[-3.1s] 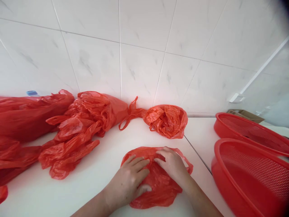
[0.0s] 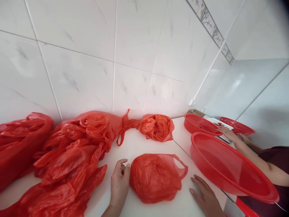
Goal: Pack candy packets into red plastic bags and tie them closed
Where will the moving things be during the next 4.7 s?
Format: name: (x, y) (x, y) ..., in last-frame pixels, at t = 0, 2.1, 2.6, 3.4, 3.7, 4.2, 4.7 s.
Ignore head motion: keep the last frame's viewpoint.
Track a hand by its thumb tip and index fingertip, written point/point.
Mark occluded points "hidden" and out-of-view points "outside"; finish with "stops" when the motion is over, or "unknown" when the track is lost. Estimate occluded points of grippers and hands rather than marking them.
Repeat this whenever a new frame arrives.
handful of red candy packets: hidden hidden hidden (185, 160) (153, 180) (158, 175) (158, 175)
left hand: (129, 163)/(128, 162) (136, 163)/(129, 161) unknown

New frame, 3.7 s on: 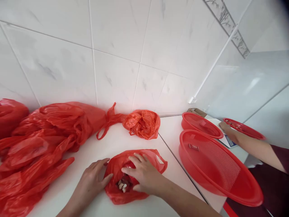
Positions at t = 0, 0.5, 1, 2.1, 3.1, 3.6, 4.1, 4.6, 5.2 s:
red plastic bag: (129, 176) (133, 175) (134, 175) (133, 178) outside outside outside (129, 206) (120, 201)
handful of red candy packets: (125, 180) (132, 175) (132, 175) (132, 175) hidden hidden hidden hidden hidden
small candy packet: (193, 147) (193, 144) (192, 141) (142, 184) hidden hidden hidden hidden hidden
left hand: (111, 172)/(110, 160) (113, 170)/(111, 161) (112, 170)/(110, 161) (111, 168)/(109, 169) (91, 171)/(77, 177) outside (117, 185)/(118, 193) (123, 181)/(120, 187) (83, 216)/(88, 202)

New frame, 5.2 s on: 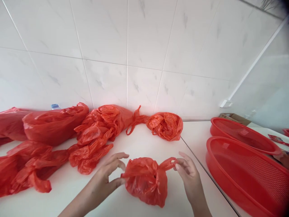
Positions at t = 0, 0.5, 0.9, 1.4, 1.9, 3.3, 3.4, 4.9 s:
red plastic bag: (147, 181) (148, 177) (149, 158) (149, 159) (148, 158) (146, 162) (146, 162) (145, 179)
right hand: (177, 163)/(178, 153) (146, 178)/(145, 171) (147, 156)/(148, 152) (162, 146)/(157, 145) unknown

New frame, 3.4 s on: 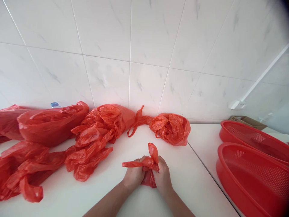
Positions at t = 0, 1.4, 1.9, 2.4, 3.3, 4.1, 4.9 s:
red plastic bag: (149, 170) (146, 192) outside outside stops
red plastic bag: (84, 163) (84, 163) (84, 163) (84, 163) (81, 198) (132, 169) (153, 154)
red plastic bag: hidden hidden hidden hidden hidden (87, 164) (78, 182)
left hand: (145, 167)/(147, 171) (140, 192)/(144, 189) outside (85, 163)/(81, 149) (62, 144)/(59, 150) (96, 150)/(99, 141) (141, 174)/(144, 159)
right hand: (152, 163)/(152, 168) (171, 153)/(165, 152) unknown

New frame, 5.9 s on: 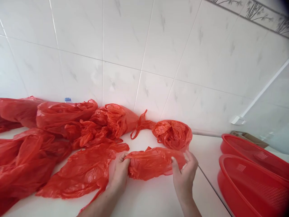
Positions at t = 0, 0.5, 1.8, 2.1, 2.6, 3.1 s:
red plastic bag: (154, 164) (148, 170) (164, 171) (155, 173) (158, 180) (163, 189)
left hand: (132, 161)/(131, 161) (134, 162)/(133, 162) (145, 159)/(145, 167) (146, 160)/(142, 163) (162, 190)/(167, 190) (159, 186)/(159, 179)
right hand: (174, 159)/(186, 151) (165, 170)/(163, 154) (193, 163)/(191, 164) (166, 173)/(167, 163) (167, 189)/(164, 182) (176, 162)/(176, 169)

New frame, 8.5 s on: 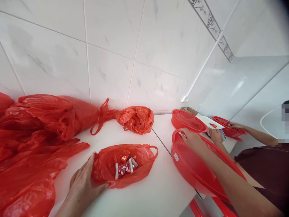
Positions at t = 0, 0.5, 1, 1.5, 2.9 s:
red plastic bag: (123, 165) (119, 166) (123, 167) (126, 153) (128, 164)
small candy packet: (182, 134) (131, 169) (131, 169) hidden hidden
left hand: (103, 179)/(92, 153) (104, 181)/(91, 154) (98, 167)/(92, 150) (93, 130)/(90, 132) (122, 149)/(127, 136)
right hand: (188, 129)/(184, 130) (139, 158)/(138, 145) (151, 147)/(153, 152) (161, 119)/(160, 117) (125, 134)/(119, 138)

